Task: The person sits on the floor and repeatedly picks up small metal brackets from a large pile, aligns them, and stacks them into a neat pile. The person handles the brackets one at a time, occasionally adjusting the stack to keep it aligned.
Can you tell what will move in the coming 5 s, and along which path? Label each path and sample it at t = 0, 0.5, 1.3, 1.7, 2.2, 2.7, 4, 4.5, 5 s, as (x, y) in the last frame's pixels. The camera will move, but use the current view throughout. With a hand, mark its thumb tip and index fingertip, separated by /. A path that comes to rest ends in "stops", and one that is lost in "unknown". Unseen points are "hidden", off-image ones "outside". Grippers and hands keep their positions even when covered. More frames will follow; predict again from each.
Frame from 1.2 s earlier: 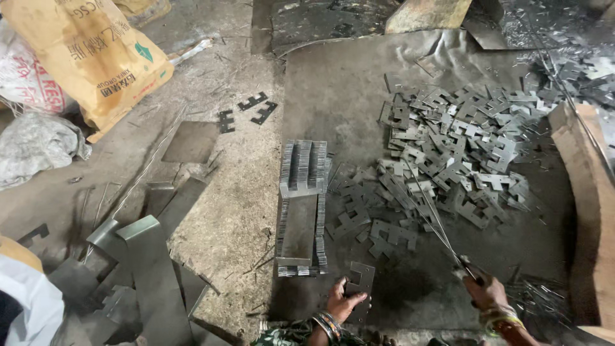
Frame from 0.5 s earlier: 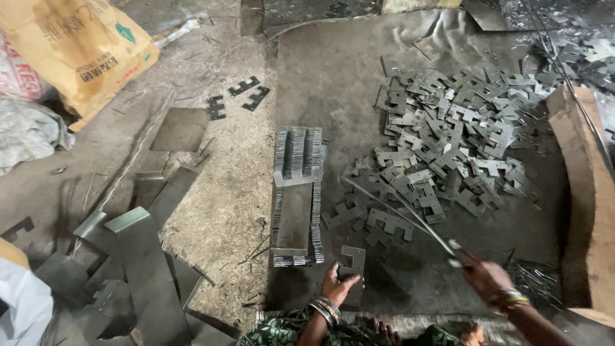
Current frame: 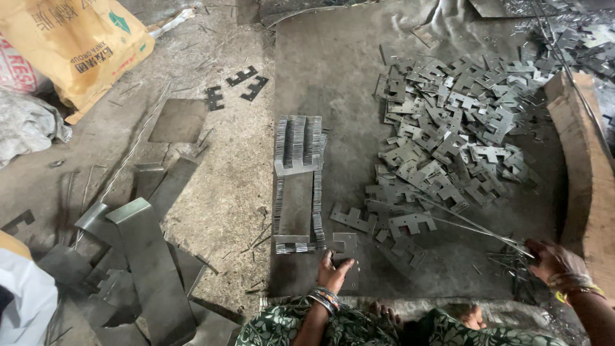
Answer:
long metal rod tongs: (461, 224) (438, 230) (498, 183) (469, 231) (536, 227) (480, 252) (549, 241) stops
small stack of E-shaped metal brackets: (344, 258) (342, 253) (341, 253) (350, 249) (345, 251) (356, 250) (401, 260) (403, 263) (408, 243)
E-shaped metal bracket: hidden hidden hidden hidden hidden (475, 198) (475, 198) (468, 205) (462, 198)
left hand: (353, 257)/(346, 252) (351, 256)/(343, 249) (350, 255)/(343, 248) (357, 252)/(350, 246) (353, 252)/(346, 246) (364, 255)/(358, 249) (401, 257)/(400, 243) (404, 256)/(390, 242) (402, 233)/(397, 233)
right hand: (519, 260)/(513, 239) (507, 256)/(500, 245) (496, 231)/(503, 220) (482, 281)/(492, 259) (502, 262)/(516, 255) (469, 302)/(486, 279) (491, 232)/(477, 222) (486, 223)/(470, 203) (479, 212)/(459, 187)

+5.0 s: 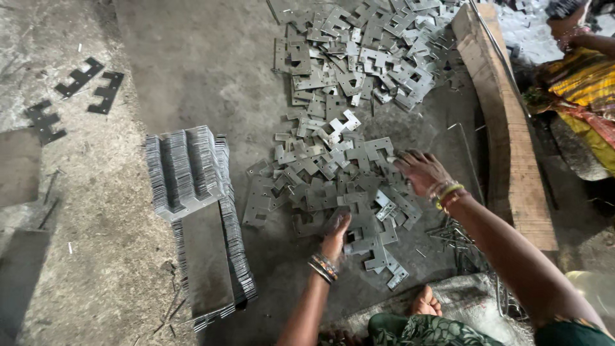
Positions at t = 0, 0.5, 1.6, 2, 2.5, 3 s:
small stack of E-shaped metal brackets: (354, 223) (354, 231) (346, 236) (351, 235) (346, 242) (328, 259)
E-shaped metal bracket: (396, 175) (388, 192) hidden hidden hidden hidden
E-shaped metal bracket: hidden hidden (392, 191) (392, 191) (400, 194) (373, 219)
left hand: (346, 217)/(341, 214) (342, 228)/(344, 213) (332, 237)/(330, 225) (337, 233)/(339, 223) (332, 235)/(340, 227) (306, 251)/(333, 244)
right hand: (414, 178)/(390, 157) (403, 182)/(387, 176) (397, 203)/(397, 185) (407, 200)/(400, 179) (402, 205)/(399, 191) (377, 220)/(381, 194)

